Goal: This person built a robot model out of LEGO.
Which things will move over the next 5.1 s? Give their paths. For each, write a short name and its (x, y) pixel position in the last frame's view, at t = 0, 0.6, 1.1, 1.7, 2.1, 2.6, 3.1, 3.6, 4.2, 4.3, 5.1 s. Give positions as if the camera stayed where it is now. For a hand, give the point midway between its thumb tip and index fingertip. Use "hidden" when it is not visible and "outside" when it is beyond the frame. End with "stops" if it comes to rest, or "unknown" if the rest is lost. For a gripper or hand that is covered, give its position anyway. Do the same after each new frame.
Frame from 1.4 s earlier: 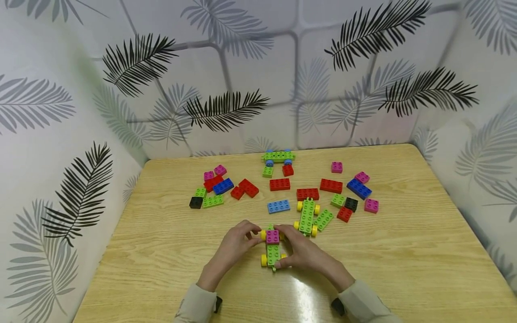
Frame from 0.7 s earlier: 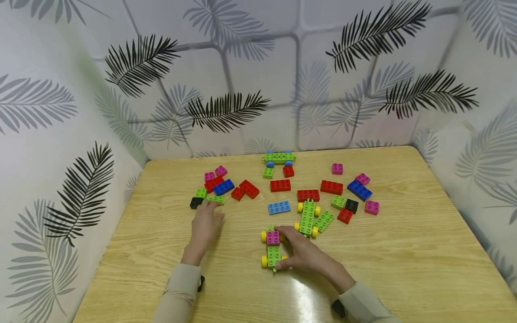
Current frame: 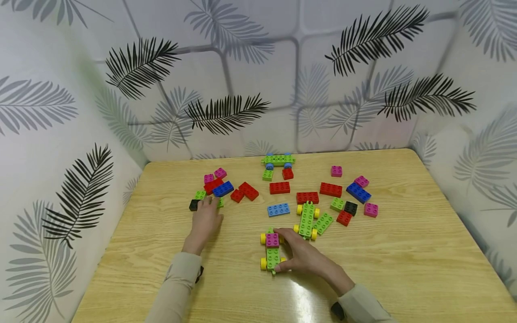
long lime green plate: (214, 203) (225, 212) (235, 224) (243, 229) (246, 231) (249, 229) (252, 225) (255, 226) (263, 230) (266, 232) (272, 239)
left hand: (225, 202) (231, 212) (239, 222) (248, 225) (251, 226) (253, 225) (257, 223) (259, 223) (266, 228) (269, 229) (275, 236)

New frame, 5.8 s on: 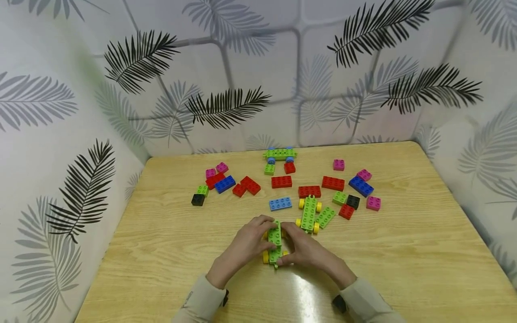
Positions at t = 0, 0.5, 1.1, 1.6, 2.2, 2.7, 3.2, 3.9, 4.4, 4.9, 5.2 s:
right hand: (276, 237) (275, 236) (275, 235) (276, 236) (275, 236) (275, 236) (276, 235) (276, 235) (277, 232) (277, 225) (277, 225)

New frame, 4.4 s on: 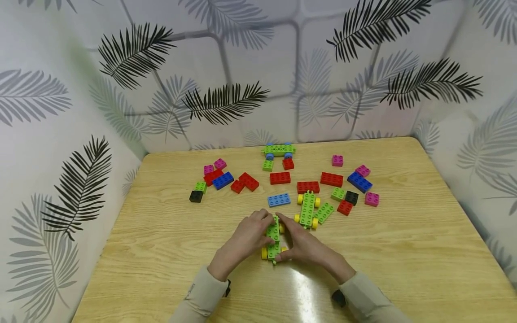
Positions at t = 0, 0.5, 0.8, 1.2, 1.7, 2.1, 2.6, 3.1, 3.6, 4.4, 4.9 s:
small red square brick: (238, 186) (238, 186) (238, 186) (238, 186) (238, 186) (238, 186) (238, 186) (238, 186) (234, 193) (263, 224) (268, 227)
left hand: (275, 229) (275, 229) (275, 228) (274, 228) (273, 227) (271, 222) (240, 187) (241, 183) (239, 191) (266, 218) (270, 223)

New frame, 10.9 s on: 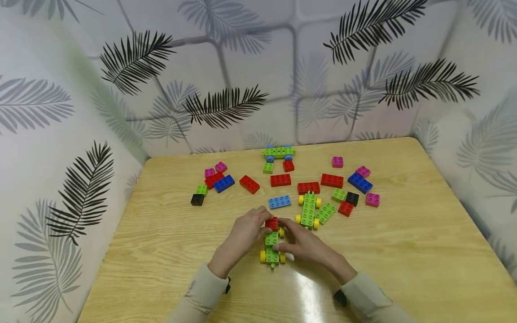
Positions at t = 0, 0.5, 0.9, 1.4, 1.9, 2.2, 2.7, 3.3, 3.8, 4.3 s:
green car base with yellow wheels and pink brick: (272, 247) (272, 248) (267, 246) (260, 240) (253, 224) (250, 217) (248, 210) stops
long lime green plate: (272, 234) (272, 235) (267, 234) (260, 228) (251, 214) (248, 206) (246, 199) stops
small red square brick: (272, 223) (271, 223) (266, 222) (259, 217) (250, 203) (247, 195) (245, 187) stops
green car base with yellow wheels: (309, 210) (309, 210) (309, 210) (309, 210) (309, 210) (309, 210) (308, 211) (308, 212) (307, 213) (306, 221)
left hand: (273, 221) (273, 221) (268, 220) (262, 213) (254, 200) (251, 193) (248, 186) (247, 184) (268, 200) (294, 216)
right hand: (275, 225) (274, 226) (277, 226) (280, 231) (288, 233) (296, 224) (306, 210) (309, 206) (308, 207) (307, 215)

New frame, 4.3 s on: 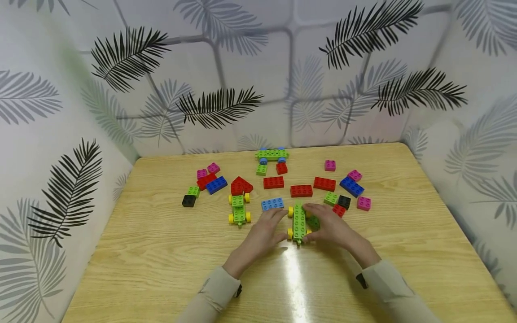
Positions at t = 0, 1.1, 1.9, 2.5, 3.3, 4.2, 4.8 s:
green car base with yellow wheels: (299, 223) (300, 240) stops
small pink square brick: (364, 204) (364, 204) (364, 204) (365, 207) (318, 218) (299, 230) (297, 230)
left hand: (288, 218) (296, 231) stops
right hand: (300, 217) (300, 232) (355, 198) (357, 204) (316, 214) (297, 227) (297, 228)

